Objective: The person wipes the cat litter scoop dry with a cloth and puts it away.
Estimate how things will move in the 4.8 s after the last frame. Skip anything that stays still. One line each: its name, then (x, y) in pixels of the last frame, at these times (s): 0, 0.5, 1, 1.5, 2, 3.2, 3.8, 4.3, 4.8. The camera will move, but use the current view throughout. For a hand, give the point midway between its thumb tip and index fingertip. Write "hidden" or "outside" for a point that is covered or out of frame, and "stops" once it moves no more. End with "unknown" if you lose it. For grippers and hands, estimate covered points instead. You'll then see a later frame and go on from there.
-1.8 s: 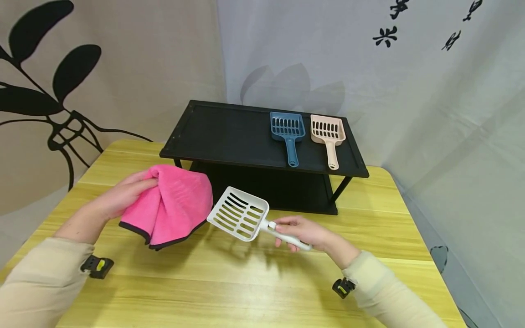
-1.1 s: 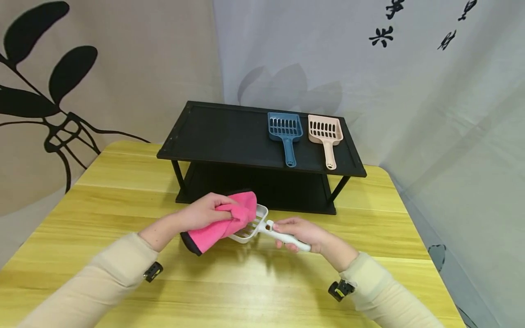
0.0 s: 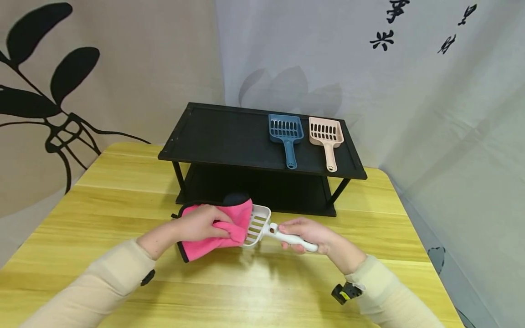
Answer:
white litter scoop: (258, 226) (261, 227) (254, 233) (251, 233) (249, 232) (262, 227) (257, 204) (255, 208) (257, 214)
pink cloth with black trim: (217, 228) (201, 222) (225, 223) (228, 224) (218, 220) (199, 219) (220, 235) (213, 222) (209, 214)
left hand: (230, 236) (207, 211) (242, 211) (248, 215) (236, 208) (207, 200) (228, 211) (216, 200) (206, 188)
right hand: (272, 232) (279, 234) (265, 236) (258, 236) (257, 234) (279, 238) (267, 219) (262, 223) (268, 229)

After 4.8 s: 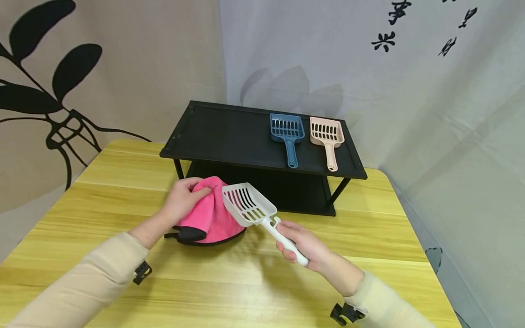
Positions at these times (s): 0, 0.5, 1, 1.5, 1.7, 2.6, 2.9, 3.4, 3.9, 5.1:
white litter scoop: (258, 212) (257, 233) (266, 240) (272, 238) (277, 235) (268, 229) (272, 227) (281, 222) (292, 211) (250, 159)
pink cloth with black trim: (210, 212) (212, 208) (222, 216) (223, 221) (217, 221) (233, 221) (231, 221) (228, 222) (214, 215) (179, 214)
left hand: (207, 187) (213, 187) (231, 195) (240, 202) (231, 199) (248, 197) (245, 196) (238, 195) (212, 188) (178, 185)
right hand: (269, 228) (279, 240) (287, 238) (293, 234) (298, 232) (289, 226) (292, 224) (302, 221) (312, 219) (270, 177)

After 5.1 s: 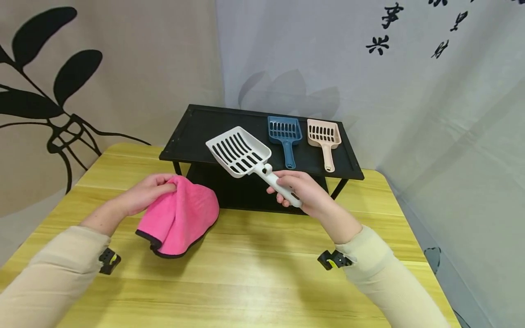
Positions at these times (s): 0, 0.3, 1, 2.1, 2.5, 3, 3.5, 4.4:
white litter scoop: (249, 160) (249, 154) (249, 152) (243, 140) (242, 138) (243, 133) stops
right hand: (268, 178) (260, 169) (265, 181) (250, 181) (241, 180) (243, 168) (245, 167) unknown

